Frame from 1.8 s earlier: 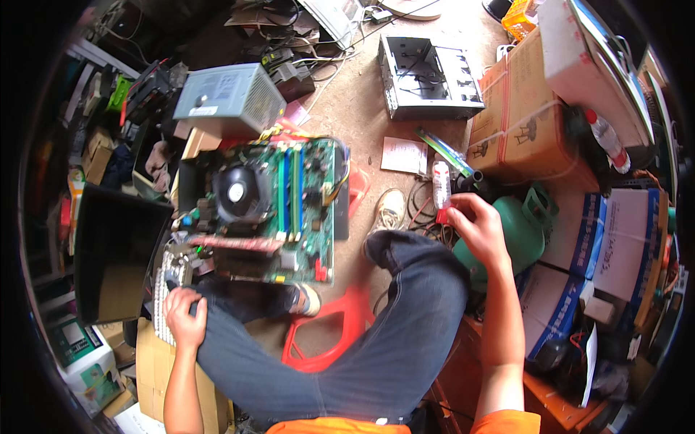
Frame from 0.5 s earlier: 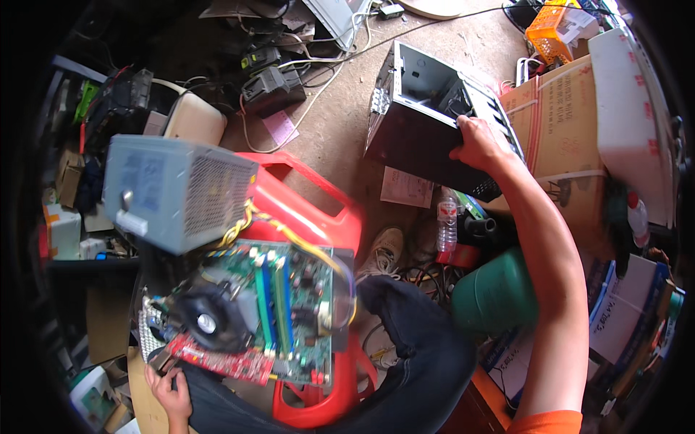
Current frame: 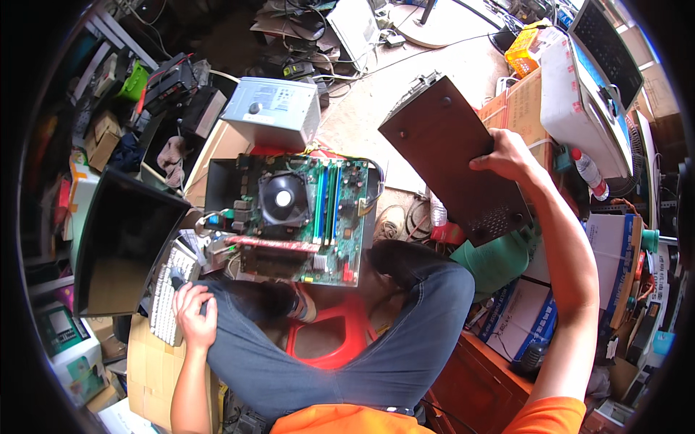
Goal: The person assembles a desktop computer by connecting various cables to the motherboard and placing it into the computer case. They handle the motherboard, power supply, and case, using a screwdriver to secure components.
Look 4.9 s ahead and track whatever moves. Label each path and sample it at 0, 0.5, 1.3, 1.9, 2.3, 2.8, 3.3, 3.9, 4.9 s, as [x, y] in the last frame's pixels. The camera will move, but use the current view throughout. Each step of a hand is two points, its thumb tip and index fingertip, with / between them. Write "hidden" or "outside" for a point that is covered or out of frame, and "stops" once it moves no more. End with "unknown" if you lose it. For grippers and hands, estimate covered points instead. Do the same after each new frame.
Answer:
open metal computer case: [456, 158] [469, 361] [468, 376] [444, 345] [449, 355] [446, 355] [448, 356] [452, 344] [462, 363]
black cable with connector: hidden hidden [469, 383] [469, 383] [469, 383] [469, 383] [450, 378] [448, 390] [460, 393]
left hand: [213, 302]/[210, 299] [267, 341]/[264, 337] outside [372, 431]/[387, 431] [372, 433]/outside [377, 433]/[393, 433] outside [389, 429]/[398, 428] outside/[404, 429]
right hand: [475, 165]/[479, 146] [507, 338]/[527, 299] [416, 433]/outside [488, 423]/[495, 418] [480, 415]/[490, 408] [483, 408]/[492, 400] [446, 405]/[448, 398] [437, 406]/[438, 399] [455, 399]/[462, 393]

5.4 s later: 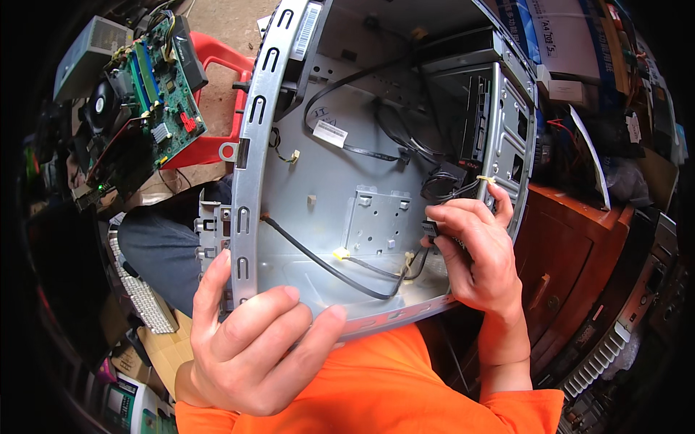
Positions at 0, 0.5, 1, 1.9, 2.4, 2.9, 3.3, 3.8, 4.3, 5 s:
open metal computer case: [380, 157] [384, 161] [386, 161] [387, 160] [387, 160] [388, 159] [388, 159] [388, 159] [385, 153] [362, 122]
black cable with connector: [431, 228] [432, 231] [432, 235] [423, 228] [421, 229] [421, 231] [424, 232] [421, 230] [429, 227] [443, 221]
left hand: [336, 343]/[328, 318] [315, 338]/[329, 314] [322, 329]/[323, 308] [323, 327]/[323, 301] [324, 326]/[324, 300] [325, 327]/[323, 300] [325, 326]/[325, 300] [325, 327]/[324, 300] [334, 324]/[337, 299] [335, 317]/[343, 296]
right hand: [445, 237]/[434, 217] [439, 247]/[426, 215] [425, 244]/[427, 220] [421, 238]/[422, 220] [414, 240]/[422, 223] [417, 240]/[424, 225] [421, 237]/[430, 228] [417, 237]/[426, 226] [422, 236]/[431, 221] [432, 232]/[441, 213]

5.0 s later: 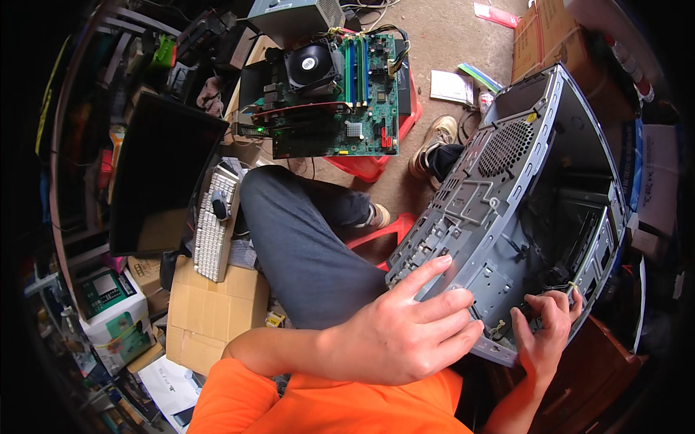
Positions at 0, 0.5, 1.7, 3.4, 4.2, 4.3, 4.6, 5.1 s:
open metal computer case: [521, 217] [521, 215] [529, 239] [523, 242] [524, 246] [522, 246] [523, 246] [522, 224]
left hand: [455, 341]/[473, 326] [454, 339]/[470, 327] [441, 347]/[462, 332] [440, 353]/[457, 330] [431, 345]/[456, 331] [440, 352]/[457, 330] [434, 345]/[459, 330] [455, 343]/[468, 328]

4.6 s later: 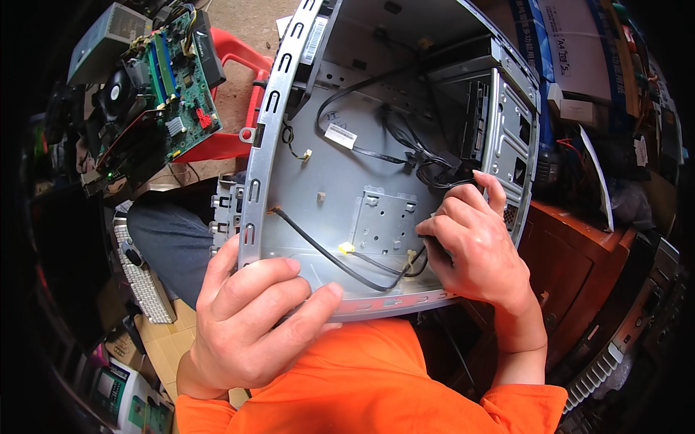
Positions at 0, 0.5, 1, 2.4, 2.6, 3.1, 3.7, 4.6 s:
open metal computer case: [388, 157] [344, 131] [266, 124] outside outside outside outside outside
left hand: [316, 318]/[329, 296] [333, 312]/[336, 292] [341, 318]/[352, 294] [168, 253]/[160, 243] [165, 259]/[160, 252] [164, 269]/[160, 263] [152, 246]/[151, 244] [182, 204]/[176, 198]
right hand: [441, 243]/[431, 235] [440, 240]/[433, 231] [433, 280]/[439, 256] outside outside outside [306, 8]/outside [328, 184]/[332, 149]

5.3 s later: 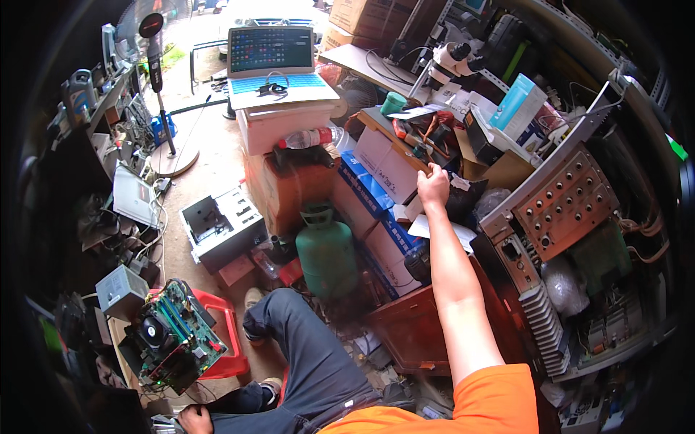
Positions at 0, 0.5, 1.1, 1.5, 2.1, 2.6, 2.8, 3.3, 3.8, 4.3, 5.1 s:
thin metal tweezers: hidden [428, 157] [433, 148] [306, 302] [253, 348] [247, 361] stops
left hand: [205, 405]/[200, 406] [199, 411]/[198, 416] [209, 411]/[207, 415] [268, 378]/[268, 373] [244, 363]/[253, 356] [241, 363]/[249, 352] stops
right hand: [419, 171]/[429, 166] [423, 163]/[427, 161] [429, 156]/[436, 151] [303, 303]/[304, 297] [250, 356]/[246, 347] [240, 363]/[243, 360] [239, 363]/[241, 360] [238, 362]/[239, 360] [236, 361]/[241, 363] [236, 361]/[244, 364] [236, 362]/[238, 362]

